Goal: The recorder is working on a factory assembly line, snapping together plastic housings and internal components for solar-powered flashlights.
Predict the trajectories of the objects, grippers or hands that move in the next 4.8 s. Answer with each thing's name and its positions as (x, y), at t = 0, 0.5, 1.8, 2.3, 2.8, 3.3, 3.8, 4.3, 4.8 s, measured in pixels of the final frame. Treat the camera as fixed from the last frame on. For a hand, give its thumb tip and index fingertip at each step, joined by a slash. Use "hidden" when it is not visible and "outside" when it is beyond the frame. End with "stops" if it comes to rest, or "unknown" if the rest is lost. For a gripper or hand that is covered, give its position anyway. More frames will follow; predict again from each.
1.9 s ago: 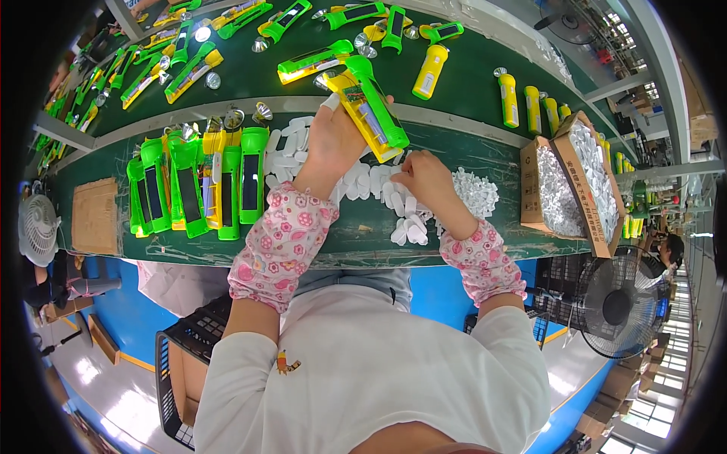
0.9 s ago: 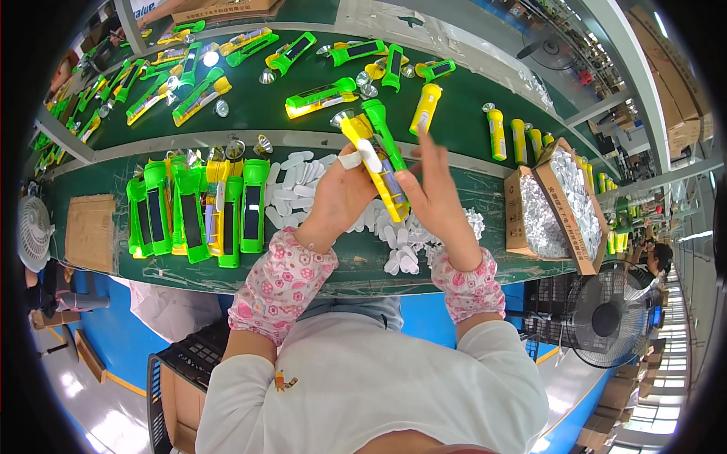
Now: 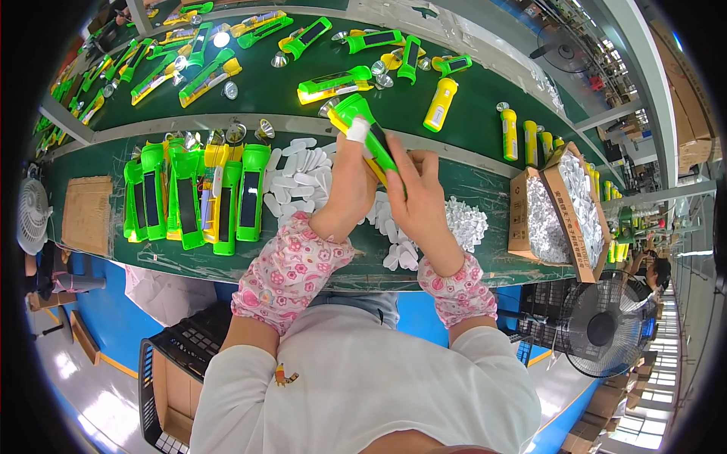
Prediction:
green and yellow solar flashlight: (366, 138) (367, 145) (370, 153) (394, 175) (393, 147) (310, 82) (322, 81) stops
green and yellow solar flashlight: (453, 65) (453, 65) (453, 65) (453, 65) (453, 65) (466, 73) (468, 96) (397, 132) (360, 133)
left hand: (358, 125)/(370, 122) (375, 139)/(372, 132) (349, 142)/(365, 146) (388, 177)/(386, 161) (377, 139)/(374, 129) (306, 84)/(301, 85) (416, 81)/(432, 100) (347, 126)/(377, 124) (327, 113)/(357, 119)
right hand: (394, 174)/(396, 140) (389, 184)/(388, 146) (437, 200)/(435, 196) (400, 172)/(402, 162) (425, 127)/(432, 115) (479, 80)/(473, 66) (480, 131)/(484, 104) (407, 174)/(413, 152) (369, 208)/(378, 195)

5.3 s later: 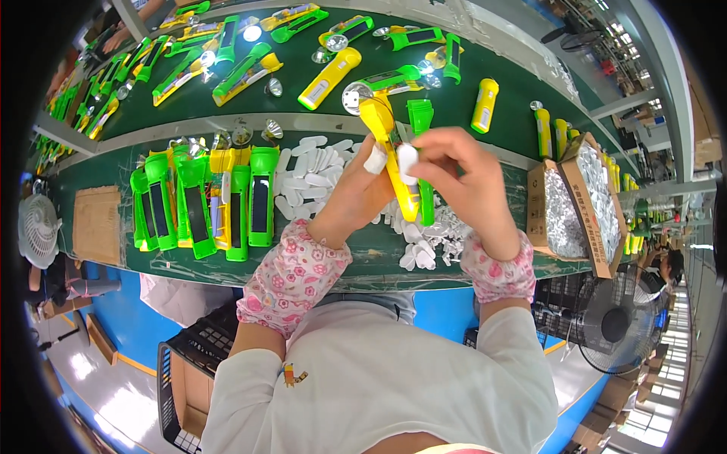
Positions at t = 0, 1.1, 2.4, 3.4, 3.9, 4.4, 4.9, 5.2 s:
green and yellow solar flashlight: (403, 159) (404, 153) (410, 153) (445, 166) (536, 118) (536, 117) (534, 113) (532, 109)
green and yellow solar flashlight: (451, 58) (451, 58) (451, 58) (451, 58) (451, 58) (451, 58) (478, 75) (422, 135)
green and yellow solar flashlight: (389, 81) (389, 81) (389, 81) (389, 81) (432, 89) (263, 85) (247, 168) (239, 172)
left hand: (374, 144)/(400, 126) (383, 136)/(387, 133) (373, 135)/(393, 139) (419, 149)/(428, 146) (423, 101)/(418, 74) (265, 119)/(256, 82) (246, 187)/(234, 156) (357, 221)/(340, 178)
right hand: (417, 172)/(420, 153) (417, 180)/(419, 150) (465, 190)/(467, 184) (411, 197)/(419, 158) (527, 124)/(539, 120) (483, 63)/(472, 53) (494, 97)/(490, 70) (435, 168)/(436, 124)

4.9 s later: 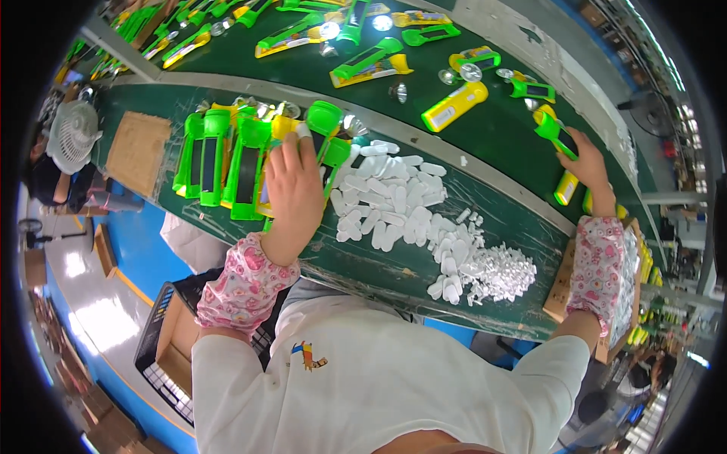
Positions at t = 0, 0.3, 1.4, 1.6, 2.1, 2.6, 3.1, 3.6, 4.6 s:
green and yellow solar flashlight: (557, 134) (496, 187) (425, 192) (438, 193) (482, 203) (478, 206) (486, 213) (471, 213) (459, 193)
white oval plastic cover: hidden hidden hidden (484, 180) (482, 195) (486, 207) (494, 219) (487, 226) (441, 183)
left hand: (305, 170)/(302, 137) (406, 243)/(403, 196) (413, 170)/(431, 169) (429, 176)/(441, 170) (456, 177)/(478, 171) (459, 189)/(475, 181) (471, 205)/(483, 191) (466, 219)/(468, 188) (440, 174)/(451, 161)
right hand: (563, 156)/(567, 129) (492, 214)/(506, 172) (455, 188)/(457, 181) (489, 188)/(488, 181) (496, 204)/(497, 194) (502, 214)/(505, 211) (509, 228)/(504, 216) (511, 240)/(513, 233) (462, 217)/(498, 178)

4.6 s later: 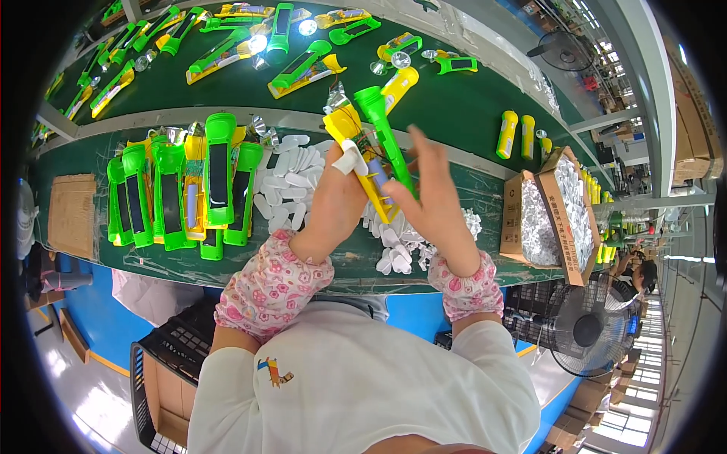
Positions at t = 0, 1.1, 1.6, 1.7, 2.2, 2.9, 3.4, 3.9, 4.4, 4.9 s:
green and yellow solar flashlight: (371, 157) (373, 156) (336, 166) (350, 166) (374, 172) (485, 127) (466, 109) (481, 122) stops
green and yellow solar flashlight: (457, 65) (457, 65) (457, 65) (457, 65) (457, 65) (457, 65) (492, 60) (480, 110) (368, 137) (363, 159)
small white switch button: (377, 132) (377, 132) (377, 132) (375, 133) (377, 169) hidden hidden hidden hidden hidden
left hand: (351, 147)/(361, 133) (349, 130)/(356, 126) (301, 140)/(318, 146) (311, 141)/(324, 145) (359, 173)/(359, 152) (463, 117)/(457, 117) (461, 116)/(452, 104) (421, 83)/(439, 94) (348, 118)/(364, 113) (333, 134)/(364, 130)
right hand: (385, 184)/(411, 136) (352, 200)/(372, 153) (377, 144)/(383, 131) (372, 136)/(378, 130) (380, 174)/(380, 166) (481, 105)/(491, 92) (486, 87)/(487, 75) (440, 130)/(453, 117) (390, 211)/(397, 199) (407, 203)/(408, 197)

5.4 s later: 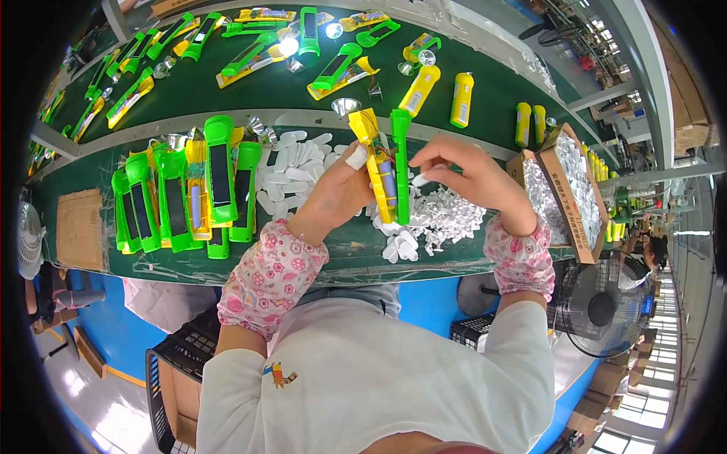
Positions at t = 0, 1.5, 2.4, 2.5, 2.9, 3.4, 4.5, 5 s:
green and yellow solar flashlight: (386, 166) (375, 151) (328, 145) (344, 146) (396, 167) (386, 170) hidden hidden
green and yellow solar flashlight: (341, 72) (341, 72) (341, 72) (341, 72) (341, 72) (341, 72) (363, 84) (126, 157)
green and yellow solar flashlight: (423, 48) (423, 48) (423, 48) (423, 48) (423, 48) (423, 48) (423, 48) (447, 44)
left hand: (361, 144)/(384, 141) (359, 137)/(370, 133) (312, 122)/(327, 127) (325, 126)/(344, 129) (389, 154)/(394, 140) (386, 167)/(383, 146) (362, 108)/(344, 81) (143, 179)/(115, 175)
right hand: (429, 175)/(416, 166) (399, 178)/(398, 146) (440, 188)/(443, 182) (435, 191)/(435, 189) (426, 165)/(431, 156) (392, 157)/(412, 129) (461, 54)/(451, 39) (465, 67)/(464, 47)

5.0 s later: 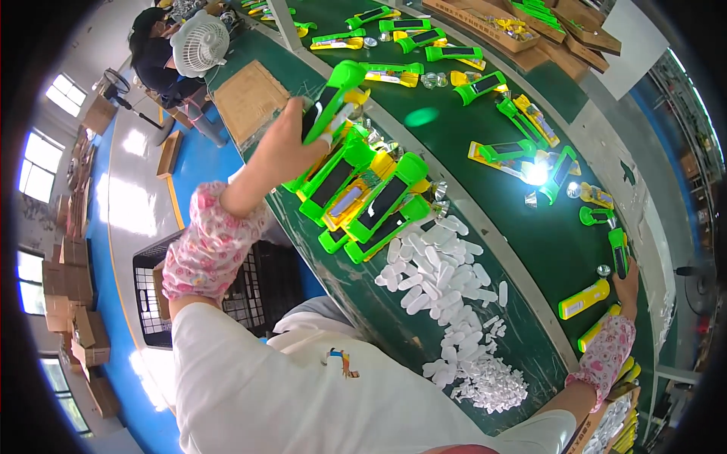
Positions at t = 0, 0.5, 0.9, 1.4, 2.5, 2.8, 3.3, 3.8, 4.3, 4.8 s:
green and yellow solar flashlight: (329, 108) (362, 173) (370, 174) stops
green and yellow solar flashlight: (619, 252) (607, 242) (487, 305) (491, 269) (494, 305) (495, 313) (496, 308) (495, 303) (497, 308) (493, 301)
white oval plastic cover: hidden hidden hidden hidden (495, 292) (485, 258) (485, 251) (488, 251) stops
left hand: (328, 141)/(310, 112) (382, 211)/(387, 168) (500, 248)/(524, 262) (482, 221)/(499, 248) (487, 283)/(509, 266) (498, 271)/(508, 274) (498, 260)/(508, 262) (491, 257)/(503, 262) (496, 262)/(510, 262) (499, 267)/(511, 267)
right hand: (617, 274)/(630, 255) (615, 278)/(621, 268) (502, 300)/(532, 277) (500, 297)/(503, 297) (492, 309)/(509, 292) (493, 322)/(522, 304) (503, 319)/(517, 299) (506, 318)/(514, 299) (498, 330)/(514, 315) (492, 328)/(507, 315)

